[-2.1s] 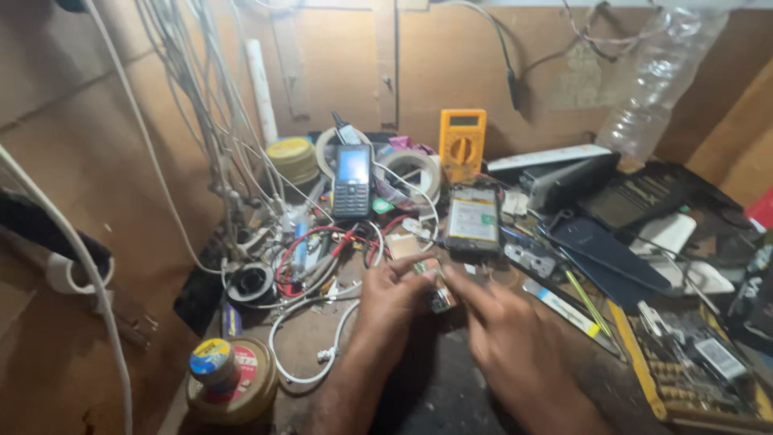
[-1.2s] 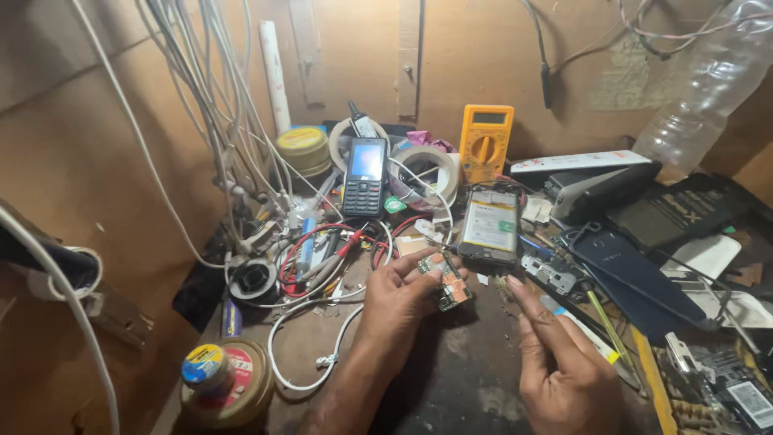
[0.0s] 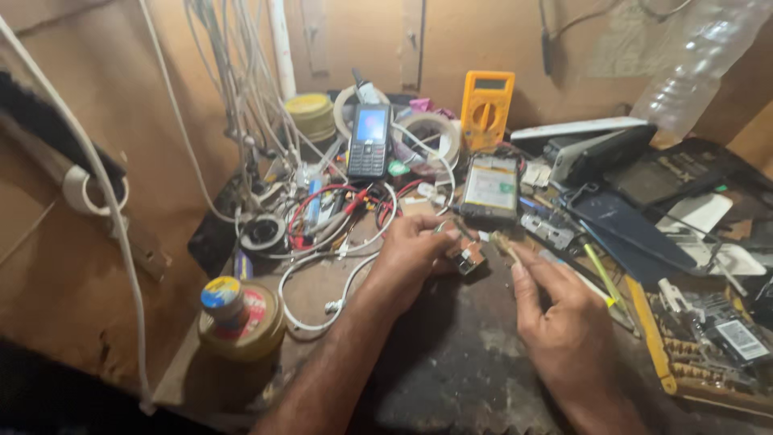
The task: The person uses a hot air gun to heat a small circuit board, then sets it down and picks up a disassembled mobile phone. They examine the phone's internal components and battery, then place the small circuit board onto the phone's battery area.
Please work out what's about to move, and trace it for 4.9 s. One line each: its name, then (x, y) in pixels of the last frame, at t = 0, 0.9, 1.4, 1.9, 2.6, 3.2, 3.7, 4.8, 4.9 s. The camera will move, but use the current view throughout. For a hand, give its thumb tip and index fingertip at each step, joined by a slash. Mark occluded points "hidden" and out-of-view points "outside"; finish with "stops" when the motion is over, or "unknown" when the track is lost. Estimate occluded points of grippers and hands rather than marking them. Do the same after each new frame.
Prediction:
small circuit board: (463, 249) (462, 261) (461, 274) (466, 271) stops
cleaning toothbrush: (512, 256) (484, 263) (466, 251) (486, 273) (503, 285) (469, 248) (491, 275) (486, 270) (490, 276)
left hand: (456, 233)/(467, 231) (455, 241)/(466, 239) (459, 252)/(472, 249) stops
right hand: (518, 270)/(516, 244) (495, 283)/(477, 246) (478, 264)/(467, 236) (489, 274)/(473, 242) (519, 299)/(504, 256) (475, 260)/(467, 231) (508, 285)/(493, 252) (501, 292)/(485, 255) (502, 295)/(484, 259)

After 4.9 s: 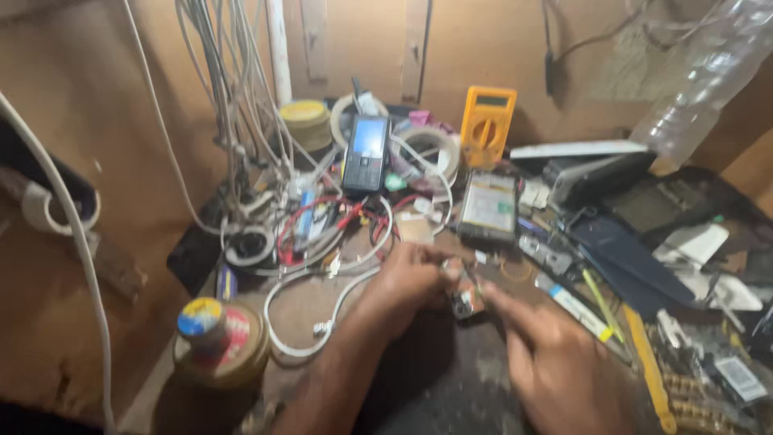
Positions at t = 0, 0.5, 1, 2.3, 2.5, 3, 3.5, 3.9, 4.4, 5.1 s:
small circuit board: (464, 291) (464, 285) (461, 284) (462, 293) (464, 290) (462, 275) (468, 288) (497, 266) (535, 252) (559, 243)
cleaning toothbrush: (488, 302) (533, 305) (499, 306) (469, 277) (515, 323) (578, 286) (633, 327) stops
left hand: (456, 271)/(467, 266) (460, 268)/(471, 263) (456, 259)/(470, 265) (454, 263)/(468, 262) (455, 262)/(470, 264) (457, 257)/(467, 249) (473, 277)/(451, 224) (473, 262)/(457, 227) (478, 203)/(464, 181) (494, 206)/(461, 177)
right hand: (498, 321)/(481, 281) (540, 333)/(534, 292) (502, 313)/(493, 276) (479, 302)/(473, 266) (525, 326)/(509, 284) (580, 298)/(585, 278) (483, 274)/(471, 269) (524, 247)/(516, 250) (558, 242)/(555, 246) (579, 237)/(587, 230)

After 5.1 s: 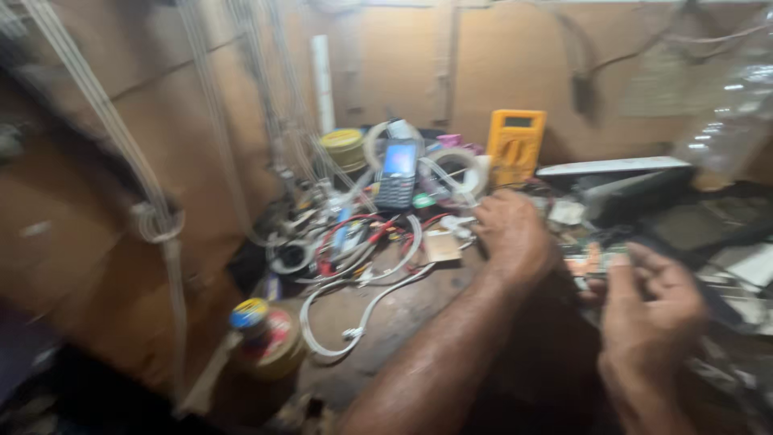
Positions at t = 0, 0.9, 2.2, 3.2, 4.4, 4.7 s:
small circuit board: (597, 262) (600, 259) hidden (582, 265) (509, 232) (510, 232)
opened smartphone with exposed battery: hidden (511, 235) (501, 270) (495, 289) (499, 294) (498, 294)
left hand: (530, 223)/(495, 195) (525, 266)/(475, 224) (516, 313)/(473, 243) (481, 261)/(482, 235) (489, 265)/(498, 236) (488, 264)/(498, 237)
right hand: (618, 256)/(627, 249) (622, 258)/(636, 249) (528, 264)/(508, 268) (597, 267)/(604, 246) (527, 239)/(523, 231) (527, 236)/(525, 230)

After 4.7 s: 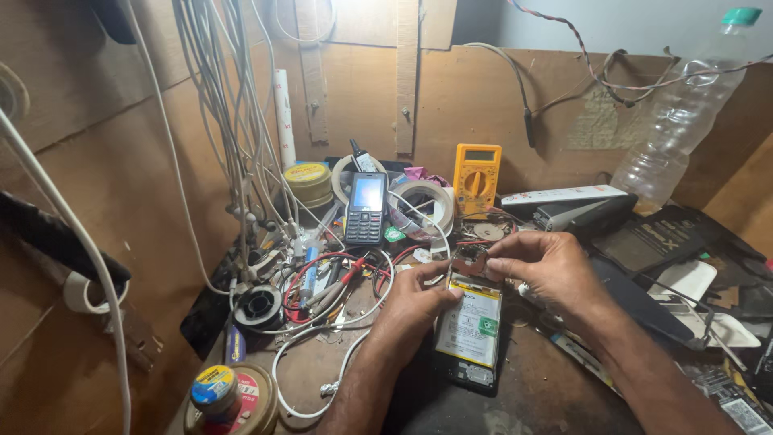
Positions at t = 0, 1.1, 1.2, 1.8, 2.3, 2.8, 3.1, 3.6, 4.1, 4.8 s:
small circuit board: (476, 261) (490, 243) (490, 243) (500, 256) (511, 245) (514, 257) (517, 257) (524, 258) (517, 270) (530, 256)
right hand: (492, 265)/(489, 259) (509, 252)/(506, 245) (508, 252)/(505, 244) (525, 264)/(522, 256) (526, 250)/(514, 250) (527, 257)/(511, 259) (532, 254)/(521, 259) (540, 256)/(529, 258) (533, 267)/(521, 271) (549, 259)/(543, 257)

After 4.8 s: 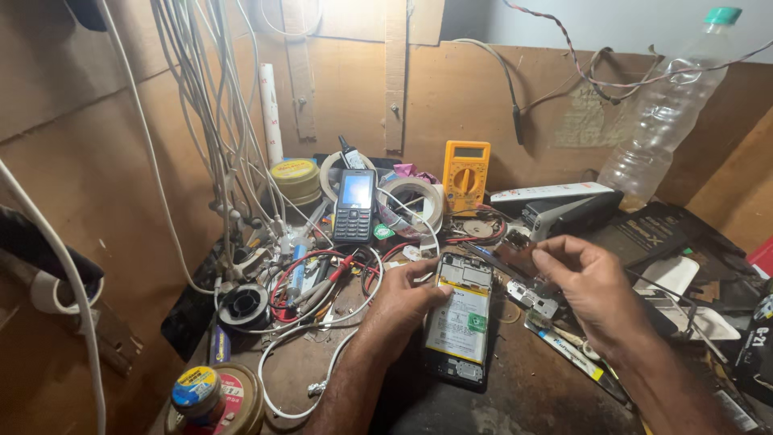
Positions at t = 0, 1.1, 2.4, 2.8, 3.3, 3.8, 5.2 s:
small circuit board: (518, 253) (469, 262) (469, 266) (469, 267) stops
left hand: (448, 292)/(445, 262) (450, 292)/(454, 263) (452, 293)/(456, 261) (453, 292)/(454, 259) (451, 294)/(455, 263) (452, 293)/(457, 264) (442, 262)/(448, 265)
right hand: (537, 255)/(531, 253) (488, 260)/(482, 259) (487, 263)/(484, 263) (485, 265)/(485, 265) (485, 267)/(485, 264) (477, 270)/(492, 268) (472, 270)/(473, 265)

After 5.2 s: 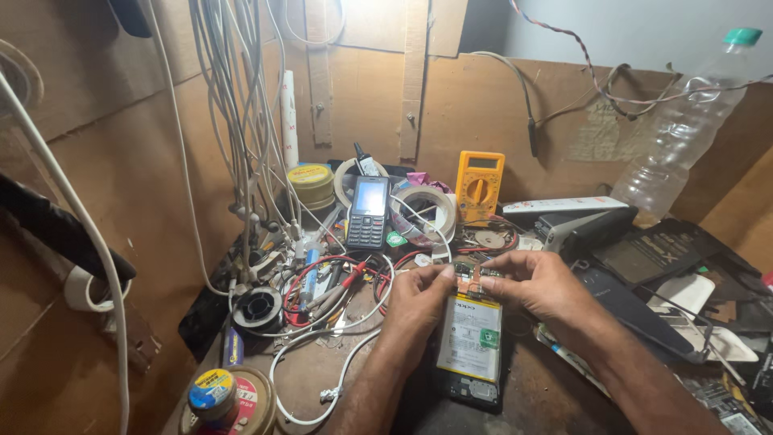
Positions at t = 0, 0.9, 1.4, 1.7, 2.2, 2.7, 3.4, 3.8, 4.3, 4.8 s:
left hand: (453, 273)/(458, 275) (464, 291)/(461, 267) (465, 292)/(458, 267) (466, 296)/(462, 269) (464, 301)/(461, 264) stops
right hand: (483, 282)/(483, 277) (508, 278)/(505, 280) (500, 279)/(503, 294) (516, 292)/(526, 308) (521, 294)/(531, 290) (474, 263)/(463, 259) (477, 262)/(473, 261) (475, 264)/(467, 261) (475, 263)/(469, 261) (485, 282)/(482, 270)

